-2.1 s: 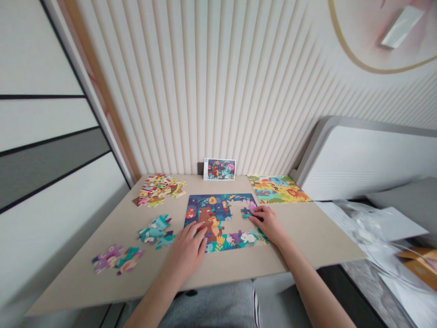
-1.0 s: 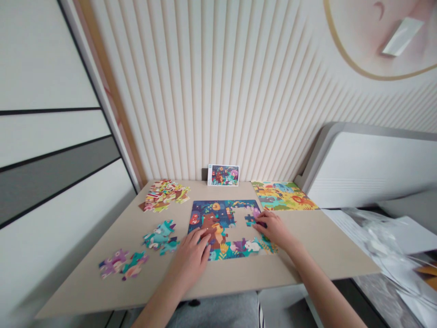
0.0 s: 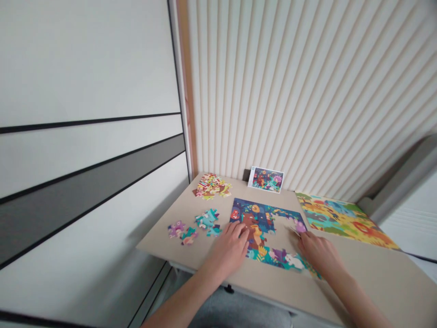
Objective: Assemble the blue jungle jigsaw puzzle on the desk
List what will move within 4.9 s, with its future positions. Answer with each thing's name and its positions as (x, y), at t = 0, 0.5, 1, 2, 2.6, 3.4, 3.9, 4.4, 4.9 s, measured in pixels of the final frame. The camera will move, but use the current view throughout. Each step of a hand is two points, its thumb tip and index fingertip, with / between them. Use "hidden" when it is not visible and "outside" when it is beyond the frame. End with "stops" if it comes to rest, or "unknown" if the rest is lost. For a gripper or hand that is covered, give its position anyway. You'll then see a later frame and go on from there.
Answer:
pink-purple puzzle piece: (177, 230) (176, 230) (176, 228) (259, 224) (265, 221) (260, 222) (263, 220) stops
dark blue and purple puzzle piece: (298, 233) (303, 237) (309, 243) stops
dark teal puzzle piece: (201, 220) (201, 220) (201, 220) (201, 220) (201, 220) (201, 220) (199, 214) (196, 208) (188, 220)
left hand: (248, 243)/(255, 233) (179, 232)/(178, 224) (178, 230)/(176, 222) (256, 219)/(260, 213) (249, 225)/(255, 219) (242, 261)/(243, 247) (207, 209)/(205, 203) (200, 212)/(198, 205) (191, 225)/(190, 215)
right hand: (303, 241)/(302, 240) (302, 235)/(305, 240) (251, 248)/(248, 244) (268, 224)/(260, 219) (269, 223)/(266, 224) (265, 225)/(264, 226) (267, 224)/(265, 225) (270, 223)/(267, 221) (268, 225)/(265, 225)

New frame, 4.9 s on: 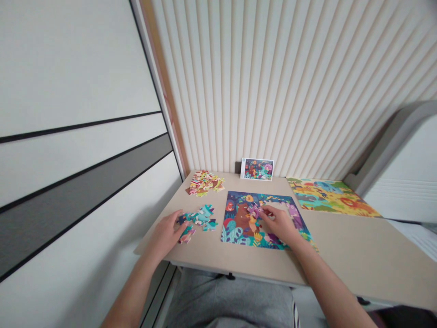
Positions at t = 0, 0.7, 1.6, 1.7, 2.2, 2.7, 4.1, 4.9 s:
pink-purple puzzle piece: (255, 210) (255, 212) (255, 212) (255, 213) (255, 212) (256, 212) (285, 209) (284, 209)
dark teal puzzle piece: (183, 219) (195, 218) (185, 221) stops
light turquoise puzzle piece: (201, 216) (201, 211) (185, 208) (183, 208) (188, 207) (192, 209) stops
left hand: (186, 223)/(184, 213) (200, 217)/(202, 211) (183, 207)/(177, 206) (181, 207)/(174, 204) (185, 208)/(180, 204) (190, 214)/(188, 213) (193, 217)/(193, 214) (193, 217)/(192, 213)
right hand: (260, 213)/(258, 212) (260, 214)/(257, 212) (261, 214)/(257, 212) (261, 214)/(257, 212) (260, 213)/(257, 213) (263, 211)/(257, 207) (292, 205)/(287, 203) (287, 212)/(284, 209)

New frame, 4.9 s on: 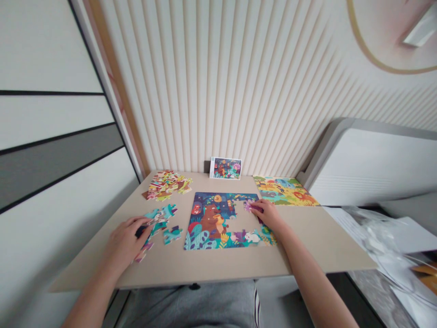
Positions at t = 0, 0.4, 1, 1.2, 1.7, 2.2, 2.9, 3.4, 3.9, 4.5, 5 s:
dark teal puzzle piece: (135, 234) (135, 234) (135, 234) (135, 234) (135, 234) (135, 234) (135, 234) (135, 234) (142, 232) stops
left hand: (151, 227)/(150, 221) (151, 227)/(150, 222) (151, 227)/(151, 222) (151, 227)/(151, 222) (151, 227)/(151, 222) (152, 226)/(151, 222) (151, 227)/(151, 222) (140, 243)/(139, 227) (154, 230)/(152, 219) (151, 230)/(153, 219) (149, 230)/(155, 216)
right hand: (252, 209)/(250, 206) (251, 207)/(248, 205) (254, 207)/(249, 207) (255, 208)/(249, 208) (256, 209)/(249, 206) (255, 209)/(249, 208) (266, 200)/(261, 197) (262, 204)/(258, 204) (259, 205)/(256, 206) stops

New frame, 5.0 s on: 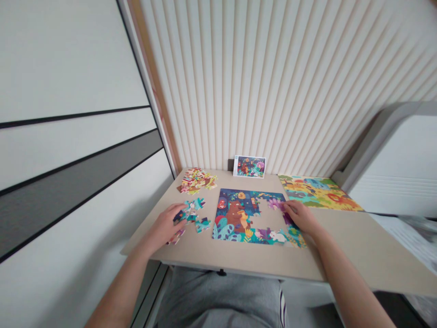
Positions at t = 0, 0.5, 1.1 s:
dark teal puzzle piece: (180, 217) (175, 217) (169, 223)
left hand: (184, 218)/(188, 207) (179, 219)/(184, 210) (171, 229)/(168, 219)

